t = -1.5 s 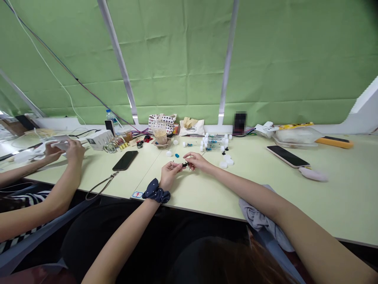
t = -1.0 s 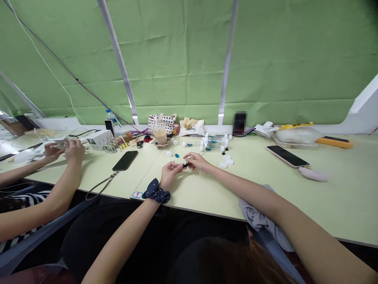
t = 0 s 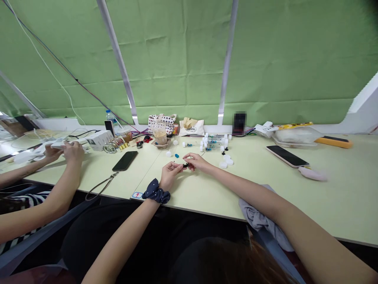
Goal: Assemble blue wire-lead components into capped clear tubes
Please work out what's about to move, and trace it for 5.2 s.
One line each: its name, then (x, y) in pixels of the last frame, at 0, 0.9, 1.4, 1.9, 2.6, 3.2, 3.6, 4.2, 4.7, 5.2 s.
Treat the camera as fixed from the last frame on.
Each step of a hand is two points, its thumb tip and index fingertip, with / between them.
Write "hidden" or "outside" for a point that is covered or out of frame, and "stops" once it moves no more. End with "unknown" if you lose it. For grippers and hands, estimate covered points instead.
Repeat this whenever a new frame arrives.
black wire-lead component: (185, 166) (182, 165) (189, 154) (190, 153) (193, 155) (184, 161) (183, 161) (182, 162) (181, 163) (180, 165)
clear tube with white base: (167, 154) (167, 154) hidden hidden (161, 167) (172, 170) stops
right hand: (184, 159)/(184, 160) (183, 166)/(184, 165) (187, 157)/(192, 153) (190, 156)/(190, 144) (191, 146)/(187, 152) (185, 156)/(185, 157) (186, 155)/(187, 156) (188, 151)/(188, 157) (187, 153)/(190, 157) (186, 157)/(190, 158)

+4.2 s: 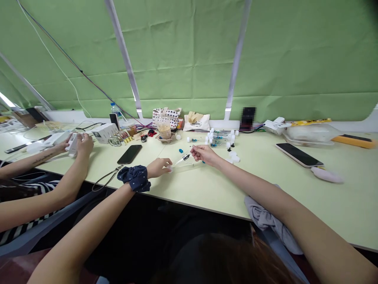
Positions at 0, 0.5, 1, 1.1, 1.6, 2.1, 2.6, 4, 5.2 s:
black wire-lead component: (186, 157) (185, 159) (183, 160) (183, 161) (179, 162) (176, 164) (176, 164) (176, 164) (181, 166)
right hand: (192, 146)/(192, 152) (192, 148)/(195, 153) (190, 152)/(194, 153) (189, 153)/(195, 154) (191, 148)/(193, 152) (190, 162)/(191, 162) (193, 164)/(191, 162) (229, 169)/(225, 161) (186, 153)/(185, 153)

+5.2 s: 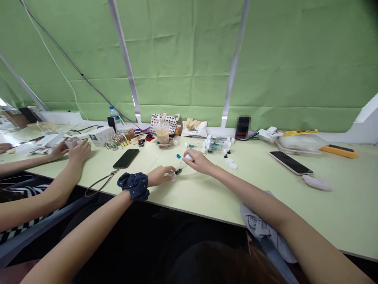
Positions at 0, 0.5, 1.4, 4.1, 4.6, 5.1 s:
black wire-lead component: (178, 171) (189, 180) (189, 179) hidden hidden hidden
clear tube with white base: (179, 170) (189, 181) (189, 181) hidden hidden hidden
white tube cap: (188, 158) (185, 167) (187, 167) hidden hidden hidden
clear tube with white base: (176, 141) (176, 141) (176, 141) (171, 142) (178, 158) (174, 170)
left hand: (174, 178)/(176, 173) (188, 187)/(191, 179) (189, 187)/(191, 180) unknown
right hand: (184, 159)/(184, 158) (182, 166)/(183, 165) (184, 169)/(184, 166) (175, 147)/(175, 145) (183, 169)/(179, 164) (187, 163)/(185, 160)

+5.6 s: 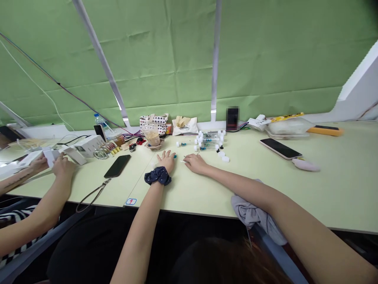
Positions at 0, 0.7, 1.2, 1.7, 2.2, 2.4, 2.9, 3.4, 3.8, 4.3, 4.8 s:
thin metal wire lead: hidden hidden (186, 152) (182, 152) (182, 153) (182, 152) (181, 153) (182, 153) (175, 151) stops
left hand: (172, 159)/(176, 155) (181, 157)/(180, 155) (180, 162)/(178, 161) (182, 165)/(179, 159) (182, 164)/(180, 160) (182, 164)/(179, 160) (181, 165)/(179, 160) (183, 165)/(181, 160) (179, 162)/(178, 158) stops
right hand: (186, 163)/(184, 162) (192, 149)/(188, 150) (187, 156)/(188, 155) (185, 156)/(186, 156) (186, 155)/(187, 155) (186, 155)/(187, 155) (186, 156)/(186, 156) (186, 155)/(184, 156) (189, 157)/(189, 157) (190, 161)/(190, 161) (186, 166)/(186, 167)

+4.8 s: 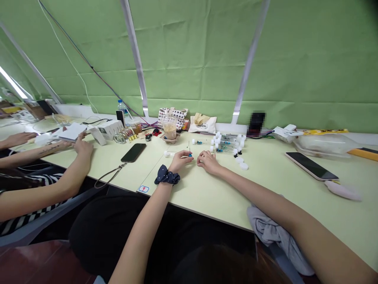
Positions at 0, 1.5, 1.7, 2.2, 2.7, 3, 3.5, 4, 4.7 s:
right hand: (199, 164)/(199, 165) (212, 160)/(208, 161) (213, 161)/(207, 161) (218, 162)/(210, 162) stops

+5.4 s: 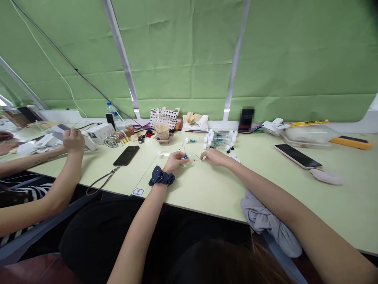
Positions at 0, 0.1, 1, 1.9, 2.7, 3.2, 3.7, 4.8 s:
right hand: (207, 159)/(202, 160) (205, 158)/(199, 159) (196, 158)/(190, 158) (195, 159)/(196, 160) stops

